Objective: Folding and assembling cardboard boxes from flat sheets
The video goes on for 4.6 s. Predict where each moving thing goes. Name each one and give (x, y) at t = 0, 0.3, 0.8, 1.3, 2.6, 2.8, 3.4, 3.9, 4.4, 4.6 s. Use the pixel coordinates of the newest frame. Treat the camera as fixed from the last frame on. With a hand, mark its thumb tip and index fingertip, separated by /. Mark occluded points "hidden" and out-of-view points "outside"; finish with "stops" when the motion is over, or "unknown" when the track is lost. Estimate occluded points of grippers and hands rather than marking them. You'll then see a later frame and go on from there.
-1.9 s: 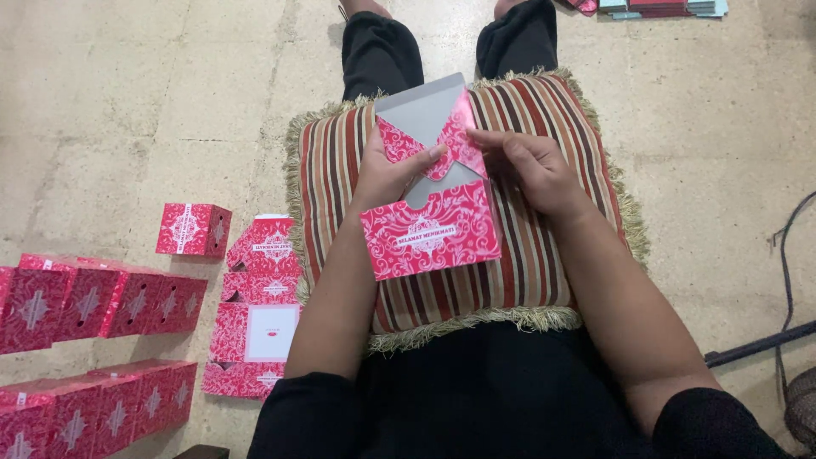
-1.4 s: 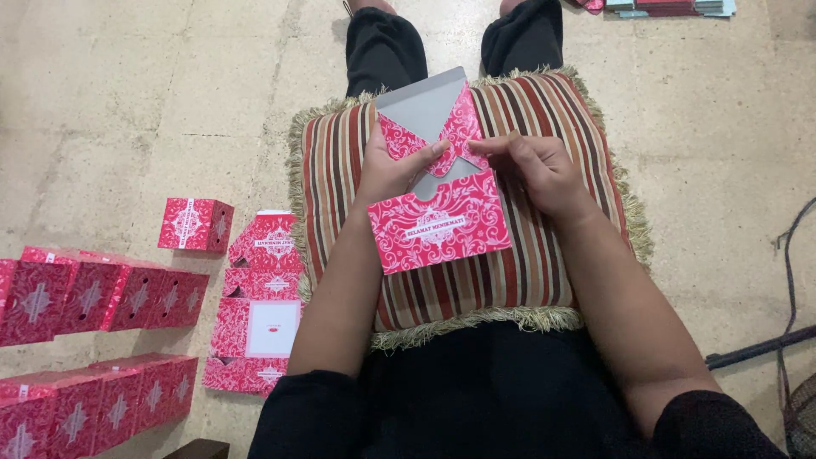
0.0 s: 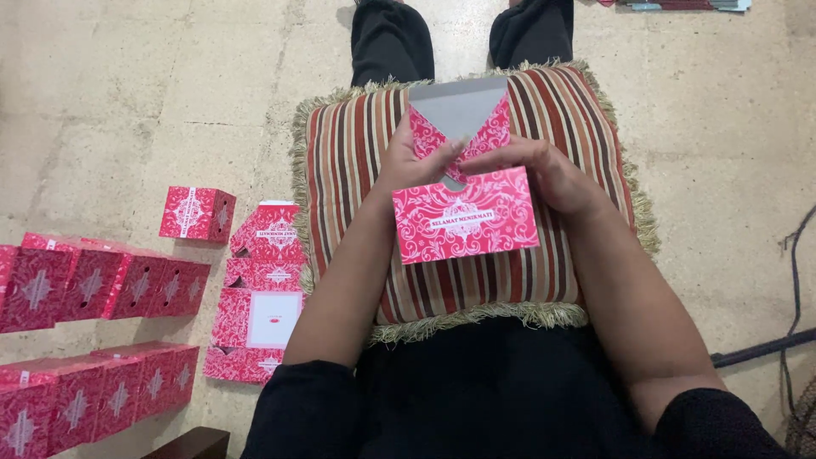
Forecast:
pink patterned cardboard box: (463, 176) (466, 173) (488, 186) (497, 181) (479, 174) (475, 172) (483, 165) (495, 135) (465, 123) (468, 124)
left hand: (457, 144)/(440, 116) (423, 97)/(435, 146) (435, 119)/(434, 157) (445, 126)/(441, 157) (456, 169)/(449, 119) (453, 145)/(444, 112) (405, 178)/(406, 88) (450, 253)/(404, 95) (429, 167)/(404, 94) (436, 166)/(430, 128)
right hand: (550, 141)/(465, 169) (541, 162)/(470, 174) (565, 155)/(481, 161) (537, 150)/(483, 154) (500, 161)/(529, 66) (500, 155)/(534, 69) (525, 136)/(547, 65) (541, 122)/(567, 65) (564, 142)/(551, 72) (541, 138)/(539, 87)

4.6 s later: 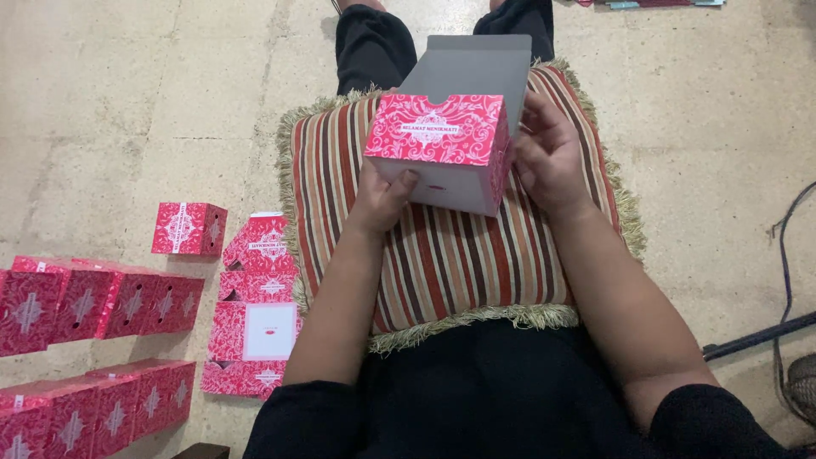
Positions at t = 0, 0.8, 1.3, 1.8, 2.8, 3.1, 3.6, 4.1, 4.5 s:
left hand: (416, 173)/(409, 135) (420, 179)/(421, 138) (424, 170)/(413, 131) (417, 162)/(428, 152) (427, 183)/(428, 158) (396, 156)/(410, 141) (371, 149)/(393, 128) (385, 156)/(395, 124) (441, 187)/(395, 119)
right hand: (519, 140)/(515, 91) (515, 122)/(514, 107) (511, 140)/(512, 110) (503, 151)/(505, 113) (549, 149)/(515, 117) (531, 140)/(505, 120) (499, 158)/(523, 94) (507, 150)/(518, 95) (489, 211)/(538, 75)

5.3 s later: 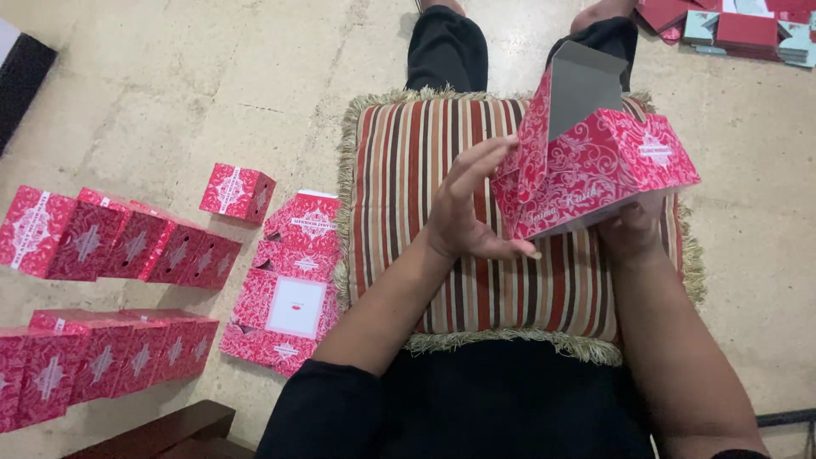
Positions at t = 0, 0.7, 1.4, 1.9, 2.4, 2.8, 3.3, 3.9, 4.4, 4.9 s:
pink patterned cardboard box: (587, 156) (563, 183) (560, 183) (561, 180) (558, 178) (557, 179) (565, 178) (570, 177) (570, 178) (567, 170)
left hand: (546, 255)/(505, 151) (510, 199)/(480, 163) (509, 201)/(475, 133) (510, 191)/(487, 136) (508, 181)/(486, 140) (498, 171)/(494, 141) (494, 195)/(487, 113) (496, 220)/(494, 112) (503, 207)/(498, 123) (526, 259)/(480, 120)
right hand: (569, 222)/(621, 125) (576, 209)/(615, 126) (584, 204)/(603, 136) (588, 195)/(591, 138) (597, 199)/(591, 151) (599, 204)/(582, 153) (615, 178)/(595, 141) (613, 185)/(602, 135) (616, 193)/(611, 133) (594, 207)/(611, 143)

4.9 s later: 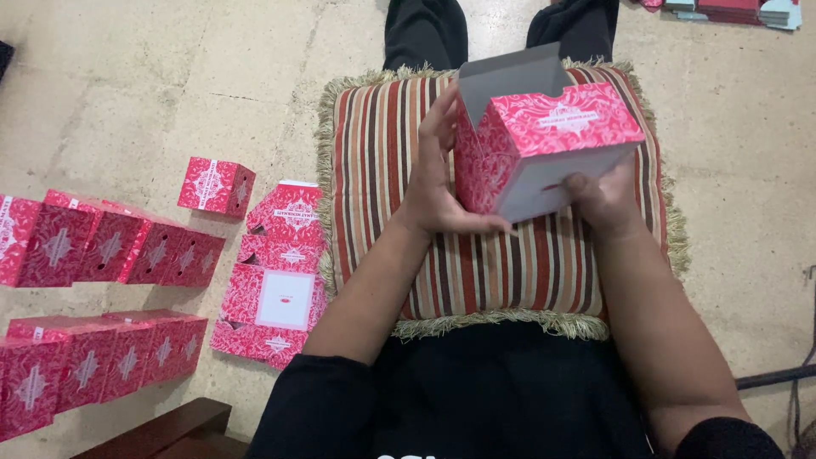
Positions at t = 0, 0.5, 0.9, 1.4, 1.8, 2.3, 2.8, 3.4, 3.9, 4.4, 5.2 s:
pink patterned cardboard box: (543, 140) (542, 135) (536, 142) (545, 151) (537, 160) (545, 164) (546, 170) (548, 175) (545, 182) (543, 176) (546, 185)
left hand: (505, 235)/(449, 92) (508, 210)/(469, 104) (502, 205)/(450, 104) (500, 219)/(462, 107) (502, 219)/(468, 115) (502, 224)/(477, 121) (503, 234)/(511, 128) (504, 239)/(528, 130) (506, 229)/(535, 136) (496, 231)/(503, 116) (500, 241)/(494, 119)
right hand: (572, 178)/(588, 111) (535, 200)/(617, 80) (532, 207)/(593, 117) (598, 239)/(649, 87) (568, 228)/(594, 98) (556, 223)/(591, 115) (562, 238)/(582, 127) (579, 259)/(574, 133) (576, 255)/(562, 133) (591, 245)/(606, 122) (586, 255)/(606, 139)

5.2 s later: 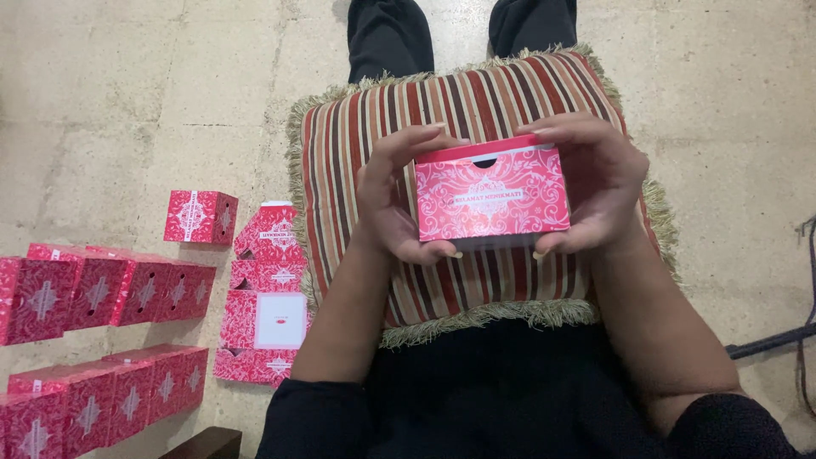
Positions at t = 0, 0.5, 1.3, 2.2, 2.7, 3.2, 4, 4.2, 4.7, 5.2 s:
pink patterned cardboard box: (491, 191) (492, 209) (503, 201) (480, 188) (473, 175) (488, 170) (160, 203) (171, 210) (173, 214) (175, 203)
left hand: (451, 253)/(429, 132) (463, 264)/(445, 166) (477, 281)/(455, 198) (470, 259)/(422, 132) (445, 238)/(410, 133) (478, 224)/(428, 154) (178, 201)/(171, 230) (179, 218)/(173, 242) (204, 206)/(176, 250) (238, 216)/(211, 245)
right hand: (541, 255)/(546, 137) (535, 272)/(560, 149) (575, 280)/(570, 177) (540, 205)/(531, 157) (533, 213)/(532, 143) (536, 224)/(545, 117) (573, 220)/(538, 149) (575, 221)/(536, 154) (582, 214)/(538, 156) (583, 207)/(539, 154)

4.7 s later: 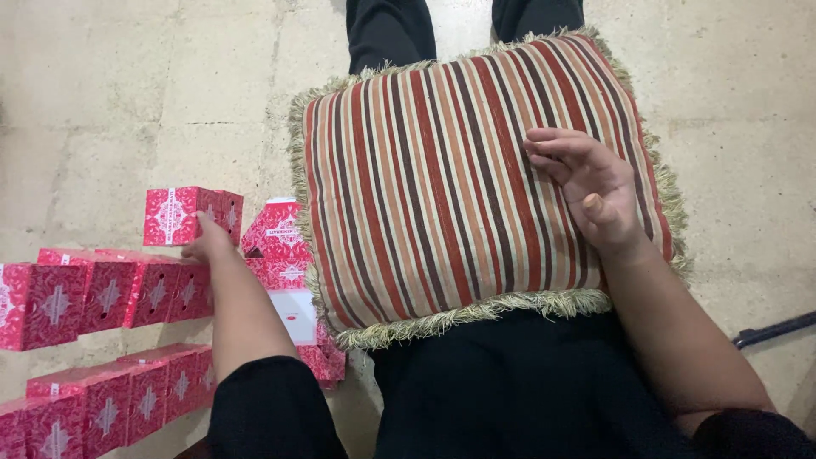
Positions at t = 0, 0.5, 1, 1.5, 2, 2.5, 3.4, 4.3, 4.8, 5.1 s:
flat pink cardboard box sheet: (287, 291) (287, 291) (264, 300) (272, 295) (281, 289) hidden (448, 182) (464, 171) stops
left hand: (209, 206)/(184, 250) (243, 215)/(218, 245) (293, 257)/(259, 248) (275, 252)/(262, 242) (282, 251)/(272, 240) (253, 228)/(249, 224) (566, 295)/(574, 204) (423, 182)/(360, 128) (425, 187)/(330, 148) (403, 190)/(331, 154)
right hand: (593, 205)/(546, 146) (593, 198)/(547, 144) (588, 187)/(550, 142) (581, 175)/(548, 141) (577, 168)/(548, 138) (575, 167)/(548, 142) (756, 97)/(690, 64) (509, 177)/(556, 106) (502, 185)/(579, 95) (520, 175)/(588, 100)

